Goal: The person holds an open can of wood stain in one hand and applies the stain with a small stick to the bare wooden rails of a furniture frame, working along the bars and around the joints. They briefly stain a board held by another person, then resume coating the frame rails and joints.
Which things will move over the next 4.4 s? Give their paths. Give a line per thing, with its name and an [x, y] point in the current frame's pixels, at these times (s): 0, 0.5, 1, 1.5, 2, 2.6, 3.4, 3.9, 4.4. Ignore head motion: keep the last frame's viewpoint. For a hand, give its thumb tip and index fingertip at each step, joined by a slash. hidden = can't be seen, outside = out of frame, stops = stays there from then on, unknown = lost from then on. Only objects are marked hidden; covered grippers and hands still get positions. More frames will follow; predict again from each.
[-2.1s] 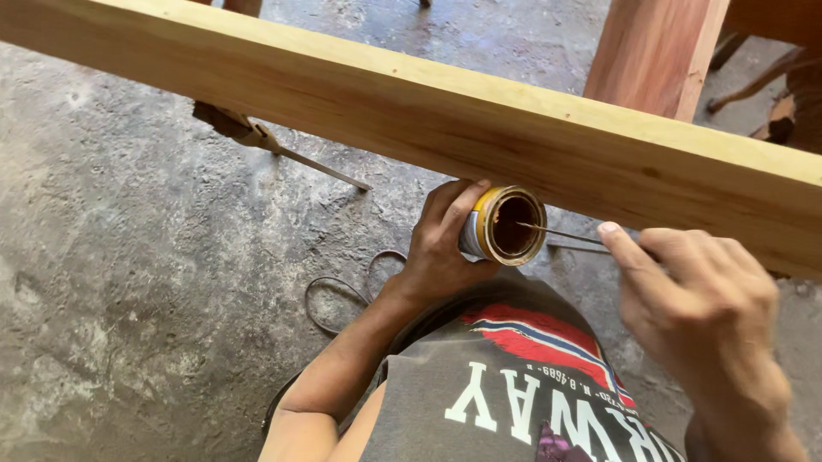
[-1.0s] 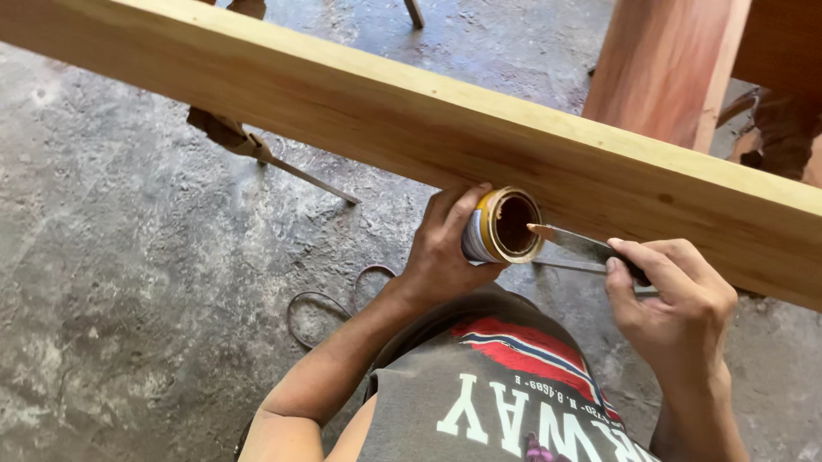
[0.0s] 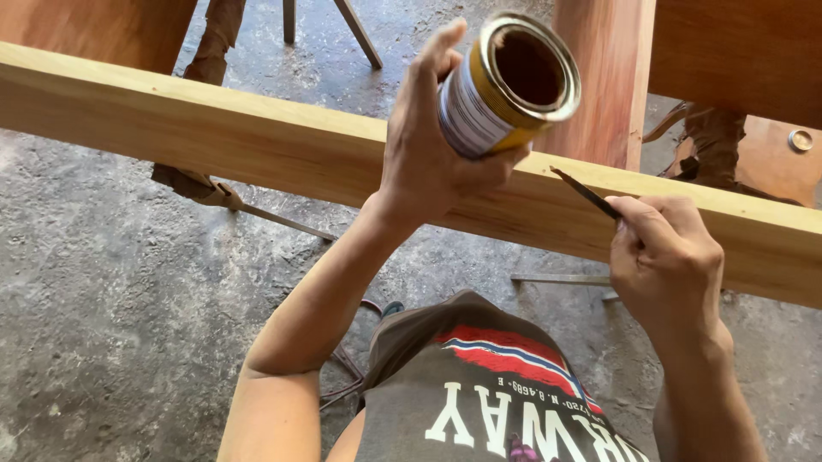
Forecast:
open yellow tin can: [507, 87] [508, 60] [531, 62] [540, 57] [546, 61] [544, 64] [542, 64] [541, 64] [549, 58]
thin metal applicator stick: [601, 203] [589, 196] [609, 194] [618, 188] [618, 190] [609, 184] [673, 216] [666, 214] [809, 251]
left hand: [521, 147]/[456, 30] [523, 107]/[473, 26] [546, 104]/[502, 27] [553, 100]/[511, 13] [558, 99]/[517, 20] [557, 105]/[516, 29] [558, 108]/[521, 33] [560, 114]/[522, 40] [565, 114]/[530, 39]
right hand: [630, 222]/[616, 197] [613, 219]/[599, 194] [630, 211]/[619, 192] [645, 214]/[631, 193] [636, 207]/[626, 189] [625, 211]/[617, 190] [691, 234]/[687, 208] [690, 240]/[682, 213] [816, 273]/outside

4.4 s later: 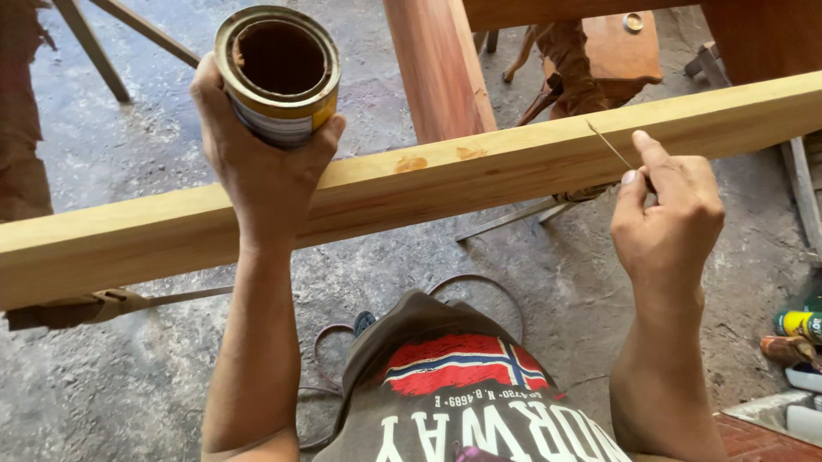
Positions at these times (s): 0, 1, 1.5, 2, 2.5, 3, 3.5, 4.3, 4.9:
open yellow tin can: [279, 76] [277, 74] [267, 73] [338, 119] outside outside outside outside outside
thin metal applicator stick: [624, 160] [622, 157] [551, 185] [797, 187] outside outside outside outside outside
left hand: [339, 121]/[236, 67] [341, 118]/[229, 62] [331, 127]/[219, 64] [376, 133]/[308, 103] [806, 40]/outside [759, 44]/outside [780, 38]/outside [756, 46]/outside [760, 43]/outside
right hand: [637, 179]/[633, 146] [636, 171]/[625, 150] [580, 207]/[566, 182] [797, 199]/[810, 172] outside outside outside outside outside

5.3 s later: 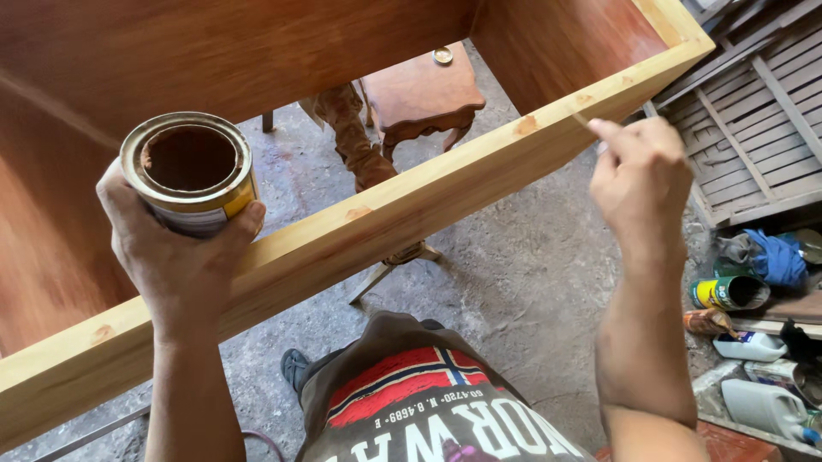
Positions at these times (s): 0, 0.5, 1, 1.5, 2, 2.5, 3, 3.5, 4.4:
thin metal applicator stick: [591, 127] [603, 118] [591, 120] [594, 132] [603, 135] [653, 104] [681, 90] [678, 85] [658, 89]
right hand: [612, 146]/[594, 128] [622, 134]/[608, 119] [614, 142]/[607, 120] [595, 162]/[599, 141] [602, 136]/[601, 143] [671, 111]/[659, 97] [701, 102]/[687, 85] [696, 102]/[677, 85] [684, 98]/[670, 89]

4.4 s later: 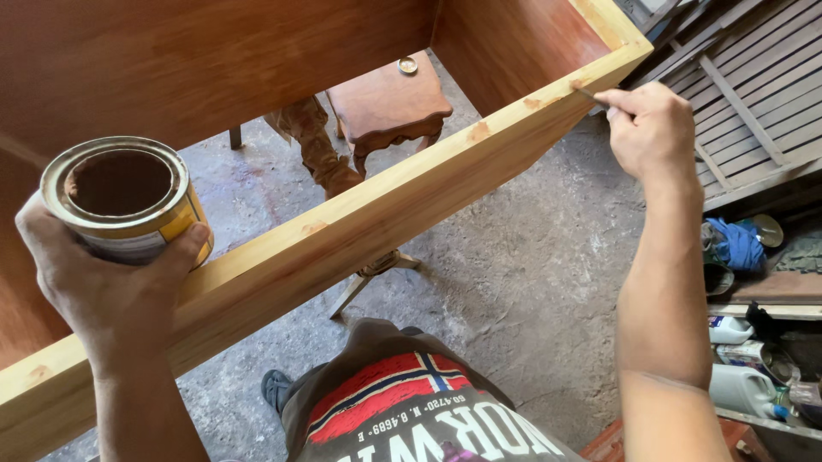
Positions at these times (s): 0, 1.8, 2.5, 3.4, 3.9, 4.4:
open yellow tin can: [125, 200] outside outside outside hidden outside
thin metal applicator stick: [598, 100] hidden outside outside outside outside
left hand: [201, 234]/[87, 198] outside outside outside unknown
right hand: [623, 108]/[609, 99] [410, 239]/[401, 230] outside outside outside outside

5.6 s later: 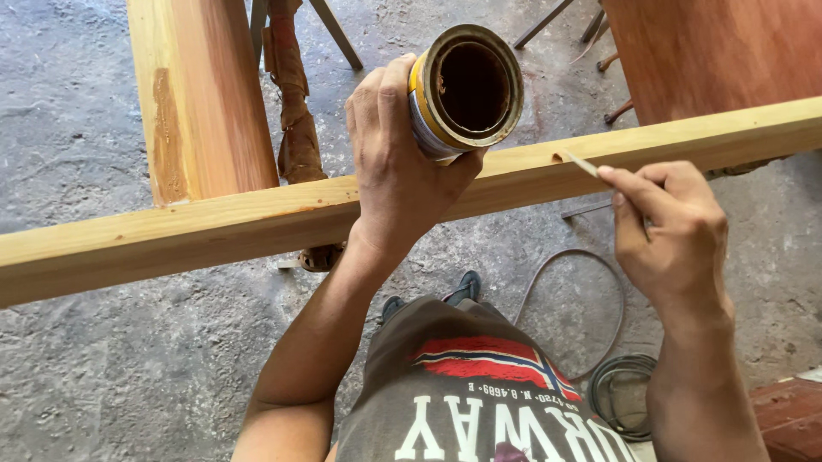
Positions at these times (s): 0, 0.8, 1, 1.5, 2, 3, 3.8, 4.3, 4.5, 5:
open yellow tin can: [464, 94] [459, 85] [450, 86] [486, 80] [652, 102] [677, 78] [671, 74] [677, 73] [677, 75] [698, 169]
thin metal applicator stick: [595, 172] [599, 163] [580, 203] [759, 149] [767, 151] [760, 154] outside outside outside [809, 191]
left hand: [475, 136]/[412, 57] [483, 125]/[426, 57] [487, 128]/[426, 72] [527, 124]/[465, 70] [676, 151]/[640, 81] [685, 126]/[671, 56] [681, 124]/[665, 50] [689, 123]/[671, 61] [691, 123]/[671, 69] [726, 226]/[691, 136]
right hand: [609, 193]/[596, 172] [614, 188]/[601, 164] [622, 215]/[614, 193] [755, 181]/[769, 158] [774, 180]/[775, 158] [775, 174]/[770, 153] outside outside outside outside

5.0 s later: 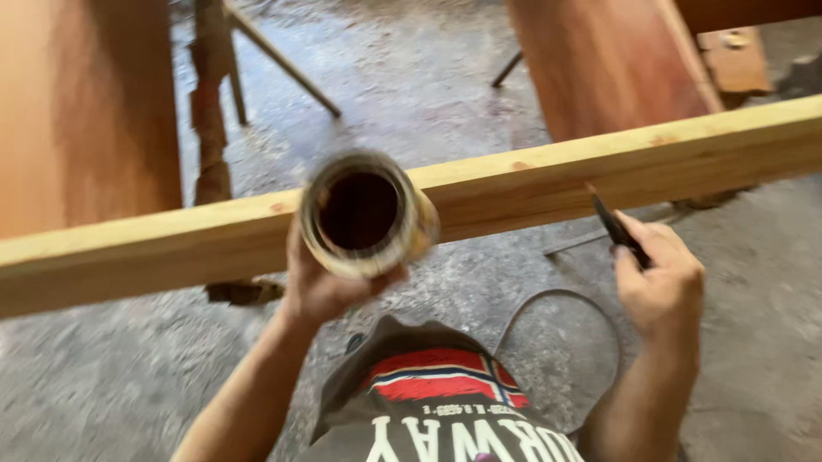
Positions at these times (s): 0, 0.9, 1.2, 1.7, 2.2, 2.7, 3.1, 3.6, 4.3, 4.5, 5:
open yellow tin can: [366, 214] [277, 349] [173, 383] [118, 386] [89, 350] [26, 342] outside outside outside outside outside
thin metal applicator stick: [616, 231] hidden hidden [136, 371] [109, 325] [85, 322] [137, 275] [128, 269] [98, 262] [85, 263] [84, 266]
left hand: [409, 274]/[358, 181] [291, 369]/[236, 334] [196, 402]/[136, 366] [145, 404]/[75, 374] [126, 365]/[38, 340] [67, 363]/outside outside outside outside outside outside
right hand: [633, 241]/[629, 217] [307, 345]/[277, 330] [210, 388]/[185, 374] [160, 369]/[146, 362] [136, 320]/[119, 310] [119, 322]/[97, 312] [171, 298]/[130, 277] [158, 294]/[114, 270] [126, 281]/[95, 255] [110, 281]/[88, 256] [108, 280]/[84, 256]

